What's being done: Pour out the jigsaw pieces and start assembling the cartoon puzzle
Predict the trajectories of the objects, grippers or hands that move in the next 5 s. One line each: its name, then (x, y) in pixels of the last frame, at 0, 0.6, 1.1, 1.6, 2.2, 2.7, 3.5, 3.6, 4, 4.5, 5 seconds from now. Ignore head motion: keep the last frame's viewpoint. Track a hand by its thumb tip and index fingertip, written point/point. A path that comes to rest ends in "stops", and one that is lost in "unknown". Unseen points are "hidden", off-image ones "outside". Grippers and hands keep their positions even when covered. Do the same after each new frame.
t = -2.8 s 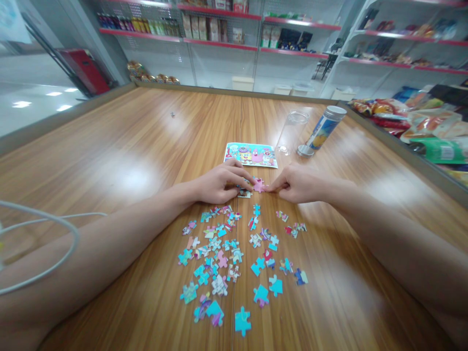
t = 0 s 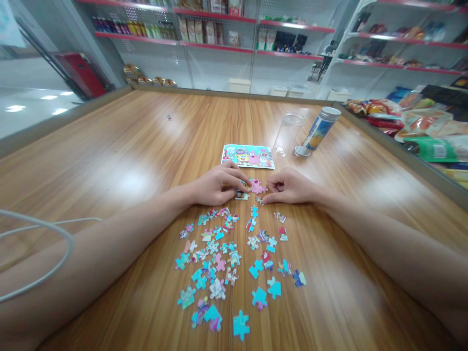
white multicolored jigsaw piece: (260, 200) (258, 201) (250, 195) stops
left hand: (237, 191)/(252, 195) (244, 195)/(250, 194) (243, 194)/(251, 193) (243, 194)/(250, 195) (242, 194)/(250, 194) (242, 194)/(250, 194) (241, 193)/(248, 195) (241, 193)/(248, 195) (241, 193)/(248, 195) (241, 192)/(246, 195) (232, 175)/(242, 176)
right hand: (261, 204)/(280, 196) (261, 206)/(260, 198) (254, 199)/(255, 192) (255, 201)/(255, 196) (256, 200)/(253, 193) (255, 201)/(253, 194) (255, 200)/(253, 194) (255, 199)/(253, 193) (254, 200)/(253, 194) (257, 194)/(252, 190) (262, 185)/(256, 183)

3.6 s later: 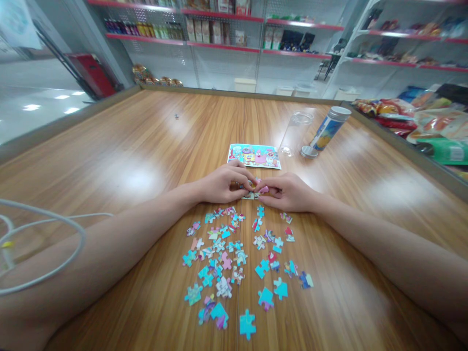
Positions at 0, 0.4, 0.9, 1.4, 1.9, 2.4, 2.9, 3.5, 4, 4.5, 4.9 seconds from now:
left hand: (247, 193)/(254, 194) (247, 192)/(253, 194) (247, 192)/(252, 195) (238, 175)/(248, 176) (240, 177)/(247, 179) (241, 180)/(253, 187) (242, 182)/(250, 188) (238, 180)/(243, 189) (238, 181)/(245, 190) (241, 192)/(252, 200) (241, 191)/(255, 199)
right hand: (261, 199)/(258, 193) (260, 200)/(258, 194) (263, 194)/(257, 190) (268, 185)/(261, 183) (266, 188)/(263, 182) (264, 190)/(255, 187) (264, 190)/(255, 188) (264, 189)/(257, 188) (264, 190)/(252, 186) (263, 189)/(255, 189) (269, 194)/(260, 201)

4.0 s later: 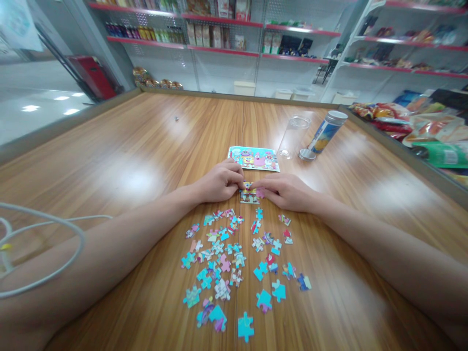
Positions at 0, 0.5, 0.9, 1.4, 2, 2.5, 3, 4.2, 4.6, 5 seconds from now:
left hand: (237, 183)/(243, 192) (240, 195)/(251, 202) (240, 193)/(253, 201) (239, 190)/(251, 202) (240, 190)/(250, 201) (238, 183)/(250, 193) stops
right hand: (262, 192)/(251, 188) (261, 191)/(254, 191) (268, 196)/(259, 203) (265, 198)/(260, 206) (271, 191)/(261, 194) (272, 194)/(261, 198) (273, 204)/(262, 210) (275, 205)/(264, 212) (226, 270)/(205, 240) (222, 277)/(198, 246)

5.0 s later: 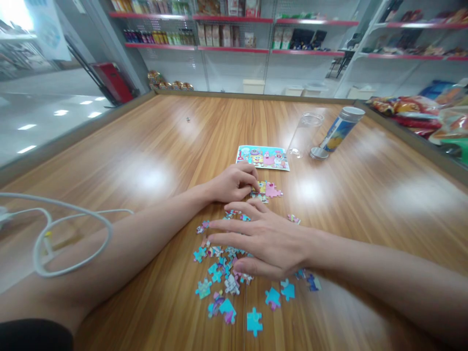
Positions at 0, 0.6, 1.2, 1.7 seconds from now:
bunch of loose jigsaw pieces: (224, 248) (247, 255) (250, 252) (252, 254)
right hand: (232, 272)/(209, 242) (249, 240)/(243, 235) (247, 255)/(249, 236) (254, 248)/(253, 241)

